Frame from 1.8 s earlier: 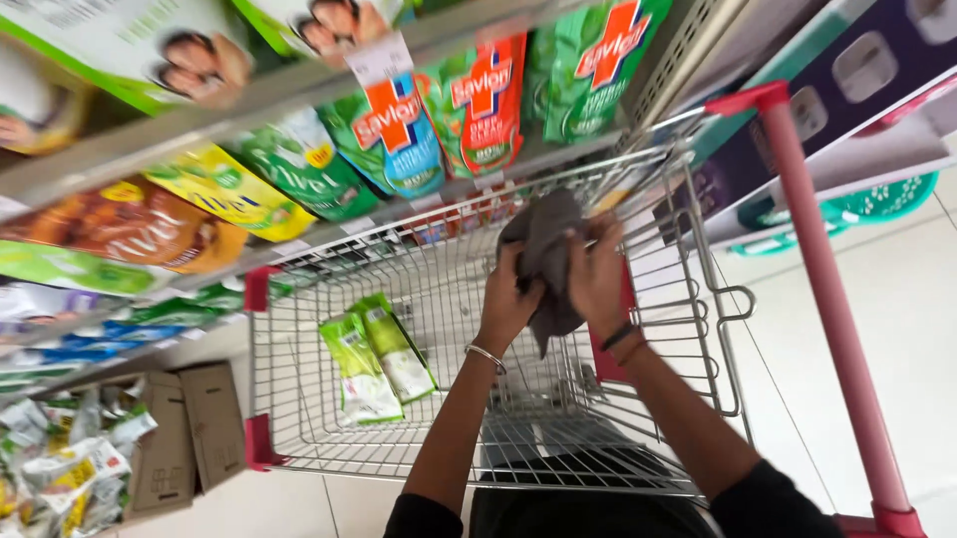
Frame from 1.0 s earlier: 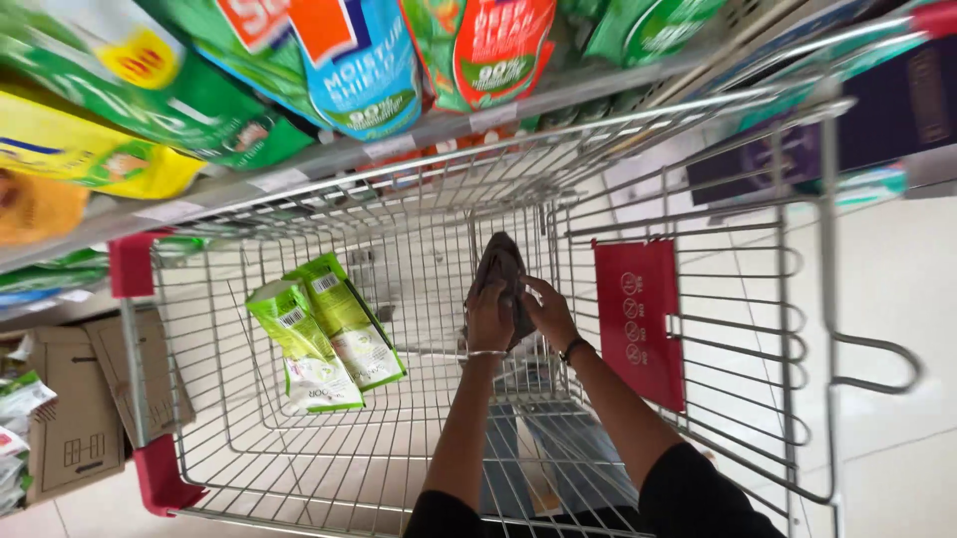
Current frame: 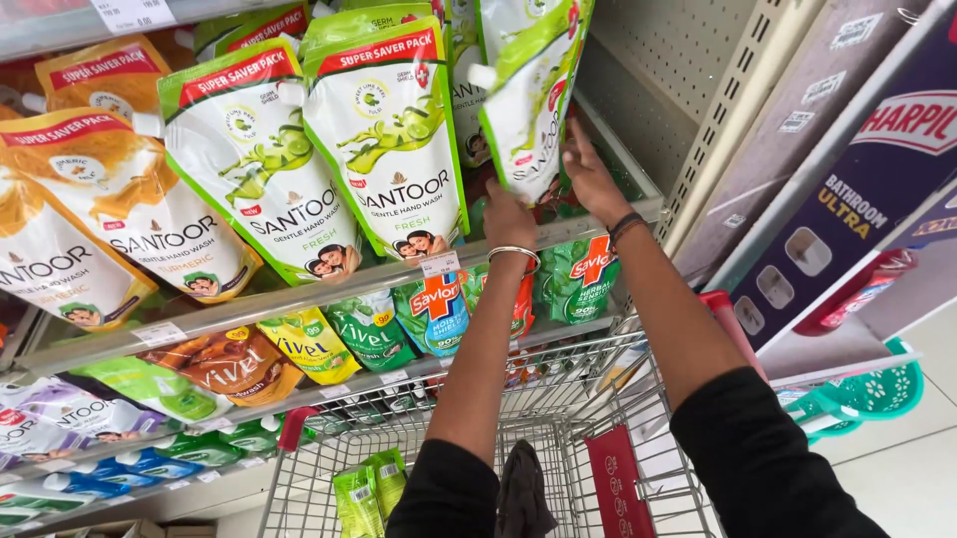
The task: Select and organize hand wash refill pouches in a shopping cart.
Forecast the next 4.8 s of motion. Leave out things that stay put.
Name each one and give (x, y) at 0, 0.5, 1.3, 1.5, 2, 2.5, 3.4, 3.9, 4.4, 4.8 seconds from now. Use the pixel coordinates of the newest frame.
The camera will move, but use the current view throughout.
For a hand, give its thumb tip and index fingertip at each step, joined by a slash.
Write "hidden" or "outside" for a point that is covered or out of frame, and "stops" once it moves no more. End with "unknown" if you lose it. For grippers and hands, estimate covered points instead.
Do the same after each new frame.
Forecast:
green and white Santoor refill pouch: (532, 97) (591, 120) (601, 218) (605, 243) (607, 235) (619, 225) (586, 233) (585, 240) (580, 237) (577, 232)
left hand: (519, 204)/(505, 188) (537, 195)/(534, 170) (597, 271)/(586, 227) (569, 255)/(570, 229) (573, 221)/(564, 221) (564, 214)/(563, 210) (537, 249)/(533, 235) (551, 277)/(541, 240) (538, 273)/(540, 239) (526, 229)/(522, 231)
right hand: (562, 153)/(571, 117) (609, 152)/(601, 141) (665, 223)/(642, 221) (641, 257)/(651, 221) (643, 206)/(648, 200) (662, 196)/(668, 190) (653, 242)/(641, 225) (635, 271)/(647, 233) (630, 268)/(620, 234) (617, 210)/(613, 214)

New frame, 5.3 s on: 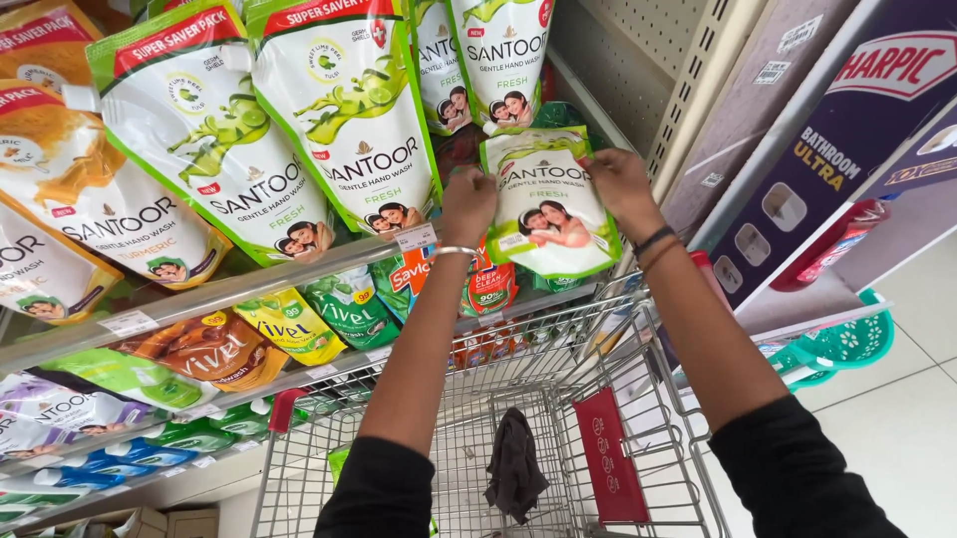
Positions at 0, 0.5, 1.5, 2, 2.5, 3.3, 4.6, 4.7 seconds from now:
green and white Santoor refill pouch: (547, 202) (538, 78) (522, 72) (533, 75) (528, 83) (507, 68) hidden hidden
left hand: (494, 172)/(485, 189) (469, 100)/(462, 104) (496, 163)/(478, 160) (508, 170)/(482, 162) (489, 190)/(477, 189) (496, 154)/(428, 104) (441, 413)/(436, 392) (422, 457)/(414, 439)
right hand: (585, 159)/(583, 166) (602, 57)/(601, 59) (555, 119)/(550, 114) (570, 109)/(566, 107) (567, 114)/(565, 111) (521, 162)/(568, 67) (461, 384)/(459, 368) (449, 433)/(448, 418)

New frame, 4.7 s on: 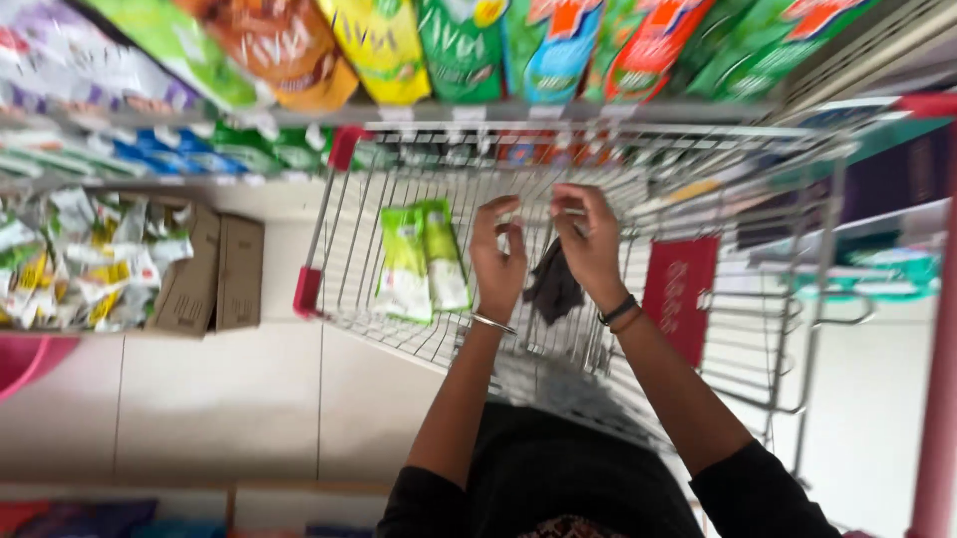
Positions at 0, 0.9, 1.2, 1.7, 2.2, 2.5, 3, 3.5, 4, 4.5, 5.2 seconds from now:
dark grey cloth: (553, 284) (553, 284) (553, 284) (553, 284) (589, 276) (587, 252) (559, 221) (566, 226) (614, 276) stops
green and white Santoor refill pouch: (402, 263) (429, 274) (428, 262) (493, 238) (536, 252) (538, 251) (539, 254) (539, 246) (534, 245) (530, 235) (576, 253)
left hand: (512, 222)/(510, 201) (423, 302)/(414, 299) (414, 299)/(420, 278) (499, 270)/(491, 249) (511, 285)/(502, 282) (505, 288)/(503, 286) (502, 285)/(504, 281) (503, 278)/(505, 268) (543, 302)/(551, 282) (537, 282)/(531, 283) (585, 326)/(585, 287)
right hand: (551, 207)/(555, 190) (444, 330)/(439, 324) (449, 299)/(442, 297) (524, 235)/(524, 240) (571, 271)/(600, 239) (585, 261)/(593, 230) (550, 229)/(528, 213) (561, 233)/(540, 213) (626, 277)/(607, 253) (623, 279)/(622, 250) (621, 281)/(616, 254)

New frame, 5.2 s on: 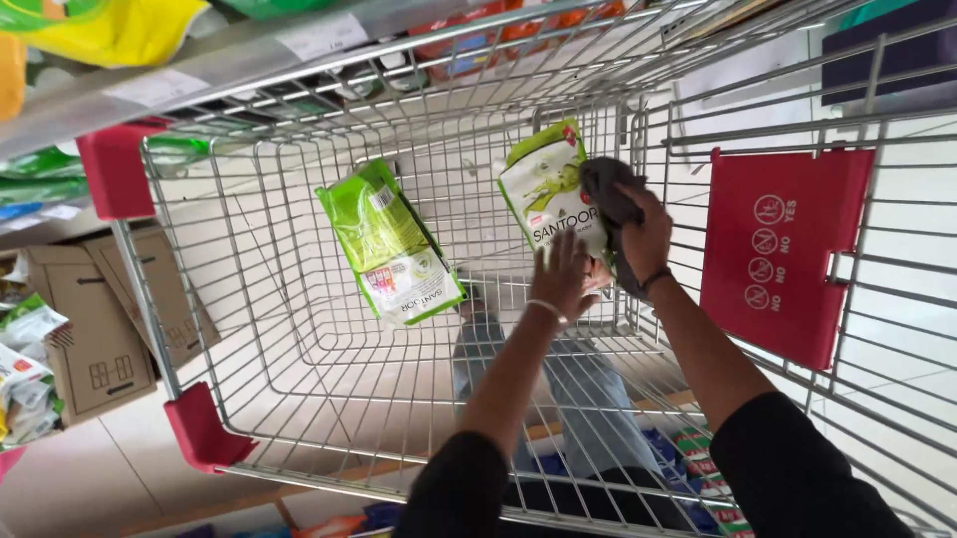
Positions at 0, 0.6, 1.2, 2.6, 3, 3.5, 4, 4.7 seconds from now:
dark grey cloth: (619, 217) (619, 215) (605, 207) (516, 255) (603, 252) (563, 261) (571, 319) (580, 221)
green and white Santoor refill pouch: (556, 202) (540, 197) (492, 205) (512, 207) (512, 202) (486, 214) (488, 217) (468, 254)
left hand: (594, 297)/(581, 243) (578, 251)/(584, 230) (410, 232)/(426, 226) (444, 238)/(435, 228) (446, 241)/(453, 208) (503, 231)/(499, 238) (500, 237)/(491, 252) (424, 285)/(426, 276)
right hand: (633, 226)/(617, 189) (630, 218)/(626, 172) (622, 205)/(624, 161) (515, 260)/(491, 235) (613, 251)/(588, 217) (573, 288)/(543, 245) (541, 303)/(518, 277) (589, 231)/(596, 183)

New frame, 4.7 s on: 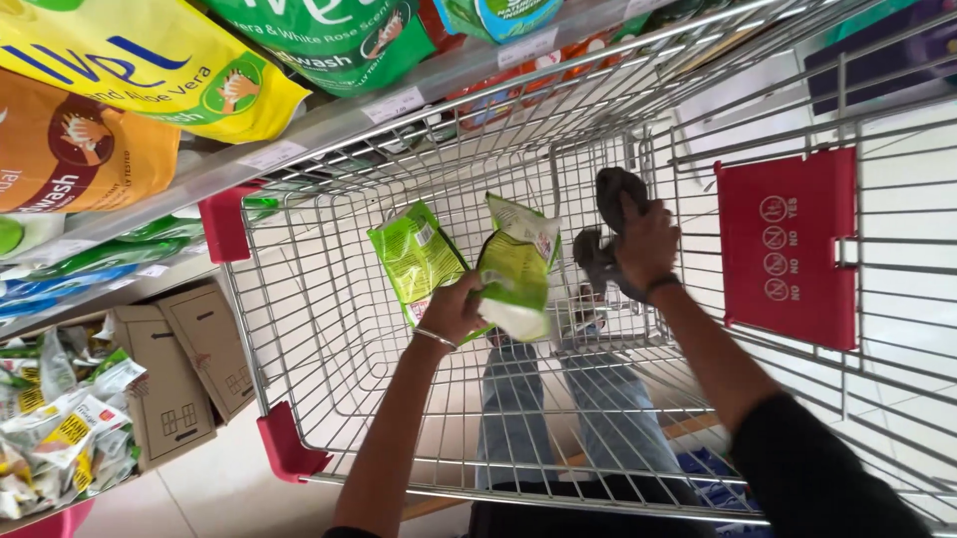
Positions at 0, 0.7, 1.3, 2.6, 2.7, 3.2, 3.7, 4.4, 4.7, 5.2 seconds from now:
green and white Santoor refill pouch: (517, 269) (502, 247) (540, 241) (533, 239) (528, 241) (536, 259) (632, 245) hidden hidden hidden
left hand: (480, 300)/(481, 291) (519, 316)/(492, 257) (517, 253)/(519, 261) (510, 277)/(499, 269) (511, 265)/(496, 256) (505, 271)/(495, 274) (545, 254)/(531, 257) unknown
right hand: (624, 239)/(627, 195) (545, 270)/(540, 272) (594, 226)/(590, 237) (576, 259)/(568, 255) (570, 247)/(564, 241) (575, 256)/(573, 249) (683, 211)/(673, 196) unknown

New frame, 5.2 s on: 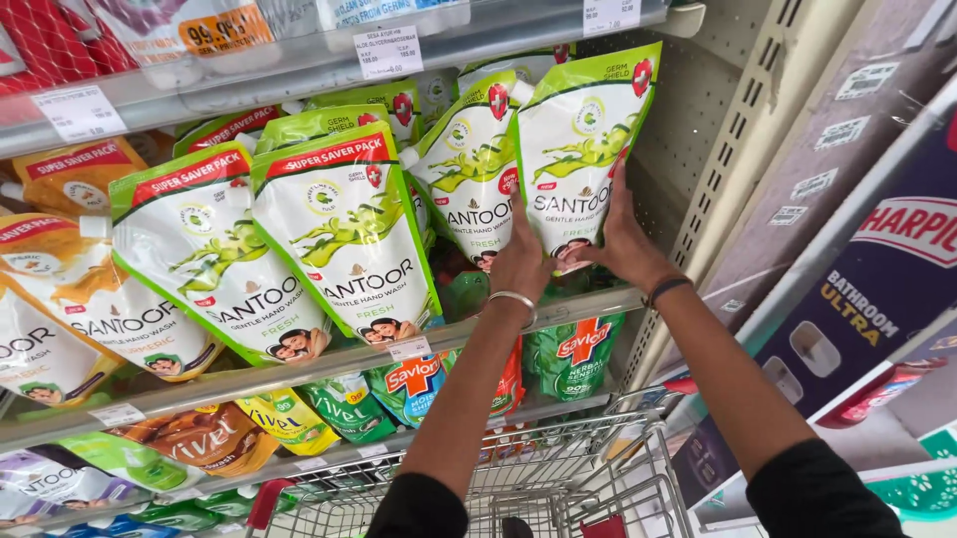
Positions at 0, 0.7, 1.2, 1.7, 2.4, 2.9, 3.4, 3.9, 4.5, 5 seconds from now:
dark grey cloth: (516, 529) (516, 529) (516, 529) (516, 529) outside outside outside outside outside outside
left hand: (555, 267)/(504, 192) (539, 308)/(523, 277) outside outside outside outside outside outside outside outside
right hand: (570, 261)/(628, 165) (573, 281)/(593, 232) outside/(435, 526) outside outside outside outside outside outside outside

